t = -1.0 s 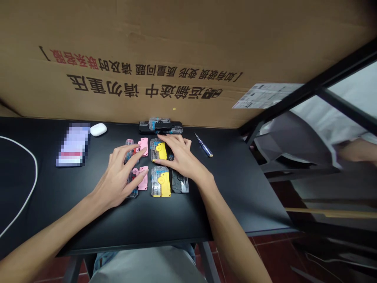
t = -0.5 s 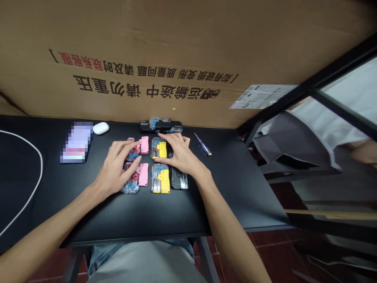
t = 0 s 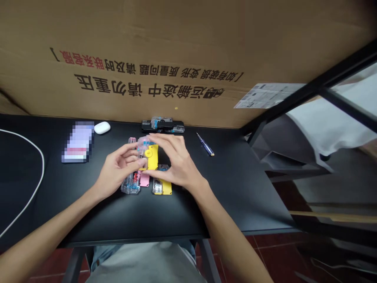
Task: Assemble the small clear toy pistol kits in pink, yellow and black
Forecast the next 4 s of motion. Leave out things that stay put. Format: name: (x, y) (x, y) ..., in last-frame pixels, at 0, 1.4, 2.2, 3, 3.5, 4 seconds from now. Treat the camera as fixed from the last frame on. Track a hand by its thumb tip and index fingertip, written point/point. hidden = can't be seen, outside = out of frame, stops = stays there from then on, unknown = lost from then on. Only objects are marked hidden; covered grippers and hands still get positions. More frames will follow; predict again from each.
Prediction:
clear toy pistol body: (144, 152) (139, 147) (142, 155) (131, 179) (131, 173) (133, 169)
yellow pistol slide cover: (152, 156) (150, 152) (159, 148) (146, 164) (138, 153) (140, 153)
left hand: (146, 161)/(143, 145) (147, 161)/(142, 143) (148, 165)/(149, 151) (144, 169)/(140, 165) (134, 160)/(131, 158) (140, 166)/(133, 161)
right hand: (142, 170)/(144, 137) (151, 165)/(144, 133) (165, 152)/(156, 136) (152, 166)/(136, 158) (141, 167)/(143, 158) (145, 164)/(144, 162)

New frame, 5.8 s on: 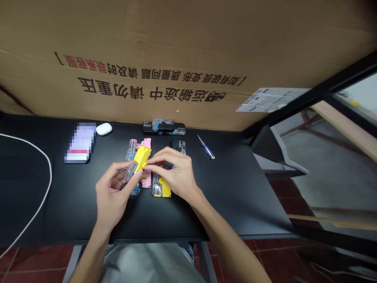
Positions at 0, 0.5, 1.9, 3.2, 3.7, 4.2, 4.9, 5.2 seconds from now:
clear toy pistol body: (131, 173) (131, 174) (134, 177) (135, 173) (139, 174) (126, 172) (129, 173) (129, 173)
yellow pistol slide cover: (142, 157) (143, 158) (139, 157) (141, 154) (140, 152) (124, 151) (128, 152) (127, 152)
small round yellow cap: (145, 165) (147, 167) (142, 166) hidden (153, 156) (158, 150) stops
left hand: (142, 171)/(136, 165) (141, 173)/(135, 164) (137, 167)/(131, 162) (144, 164)/(138, 154) (142, 160)/(136, 151) (125, 154)/(124, 152) (128, 154)/(128, 153) (128, 154)/(127, 153)
right hand: (145, 164)/(146, 164) (145, 165)/(147, 166) (143, 166)/(141, 163) (146, 173)/(140, 164) (157, 158)/(147, 155) (162, 149)/(159, 150) (165, 149)/(162, 154) (163, 150)/(161, 155)

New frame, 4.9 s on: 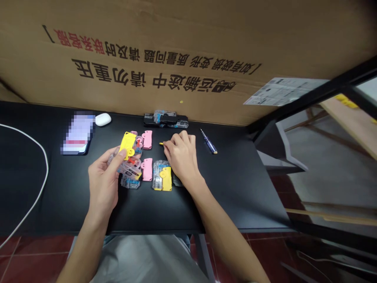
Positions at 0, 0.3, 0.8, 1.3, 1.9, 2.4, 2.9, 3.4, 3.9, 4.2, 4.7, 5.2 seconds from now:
clear toy pistol body: (130, 166) (129, 167) (129, 166) (129, 166) (127, 166) (125, 166) (130, 167) (141, 172) (143, 171) (143, 173) (144, 173) (138, 168)
yellow pistol slide cover: (128, 144) (127, 145) (127, 144) (127, 144) (124, 143) (122, 144) (129, 145) (139, 147) (142, 148) (142, 149) (144, 150) (135, 144)
small black pin: hidden hidden hidden hidden hidden hidden hidden hidden hidden hidden (151, 152) (166, 138)
pink and clear toy pistol: (139, 173) (139, 173) (139, 173) (139, 173) (139, 173) (137, 172) (134, 182) stops
left hand: (128, 147)/(128, 145) (129, 147)/(128, 145) (128, 146)/(127, 145) (128, 147)/(128, 146) (125, 147)/(124, 145) (124, 147)/(124, 146) (130, 148)/(129, 147) (138, 151)/(141, 145) (138, 153)/(142, 147) (139, 154)/(143, 147) (141, 155)/(145, 146) (133, 149)/(137, 143)
right hand: (167, 143)/(163, 147) (165, 143)/(162, 149) (163, 147)/(159, 149) (166, 147)/(161, 150) (144, 174)/(148, 159) (141, 176)/(145, 160) (143, 164)/(147, 155) (149, 155)/(142, 153) (149, 158)/(143, 157) (149, 156)/(143, 165) (152, 154)/(157, 171) (170, 139)/(164, 139)

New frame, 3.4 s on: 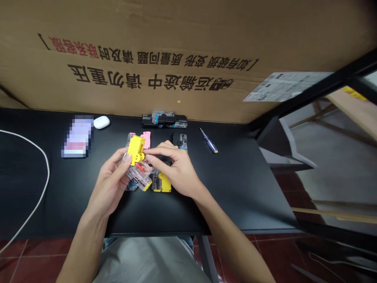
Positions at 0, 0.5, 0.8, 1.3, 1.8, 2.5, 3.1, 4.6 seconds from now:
clear toy pistol body: (138, 174) (140, 173) (140, 175) (141, 175) (135, 170) (134, 170) (133, 171) (129, 174)
yellow pistol slide cover: (136, 149) (138, 149) (139, 151) (141, 151) (132, 146) (130, 147) (130, 148) (144, 158)
small black pin: hidden hidden hidden (148, 154) (164, 139) (161, 139) (160, 139) hidden
right hand: (146, 157)/(139, 154) (146, 159)/(140, 159) (146, 158)/(140, 167) (149, 155)/(154, 172) (168, 140)/(162, 140) (165, 138)/(164, 145) (166, 138)/(162, 142) (144, 166)/(130, 156)

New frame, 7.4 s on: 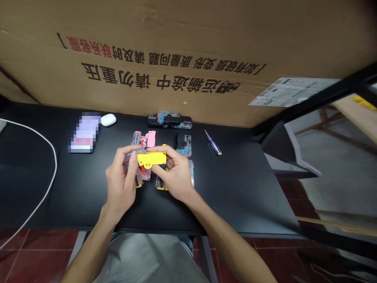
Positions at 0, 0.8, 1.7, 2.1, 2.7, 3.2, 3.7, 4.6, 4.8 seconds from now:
clear toy pistol body: (135, 167) (135, 167) (135, 169) (135, 168) (136, 167) (136, 167) (136, 165) (138, 158) (138, 158)
yellow pistol slide cover: (152, 159) (149, 159) (151, 158) (152, 158) (153, 158) (154, 157) (152, 156) (157, 152) (154, 151)
left hand: (135, 154)/(139, 149) (135, 153)/(140, 149) (140, 152)/(142, 149) (140, 152)/(141, 148) (139, 155)/(141, 148) (140, 155)/(139, 150) (139, 152)/(135, 148) (148, 142)/(147, 141) (148, 142)/(148, 143)
right hand: (150, 165)/(147, 151) (153, 161)/(143, 152) (154, 159)/(146, 152) (151, 163)/(148, 146) (150, 163)/(149, 152) (151, 162)/(149, 150) (150, 162)/(150, 150) (157, 154)/(151, 144) (157, 155)/(148, 144)

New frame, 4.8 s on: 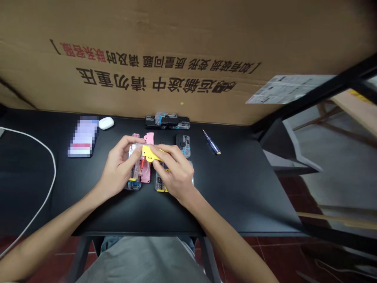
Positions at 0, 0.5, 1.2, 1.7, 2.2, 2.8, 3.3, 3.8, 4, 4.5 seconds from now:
clear toy pistol body: (136, 162) (133, 159) (133, 162) (132, 160) (135, 157) (137, 158) (140, 155) (145, 153) stops
yellow pistol slide cover: (153, 154) (158, 153) (159, 154) (159, 155) (161, 157) (158, 150) (168, 150) (180, 158) (171, 164) (169, 162)
left hand: (146, 145)/(146, 146) (139, 144)/(140, 143) (141, 150)/(148, 150) (150, 161)/(151, 144) (155, 166)/(149, 158) (152, 163)/(152, 158) (146, 157)/(155, 157) (150, 157)/(145, 134) stops
right hand: (156, 158)/(146, 147) (159, 155)/(150, 144) (153, 159)/(153, 150) (158, 160)/(153, 148) (158, 150)/(160, 147) (154, 162)/(160, 139) (157, 160)/(171, 135) (155, 163)/(160, 153) (146, 173)/(151, 157) (146, 171)/(150, 164)

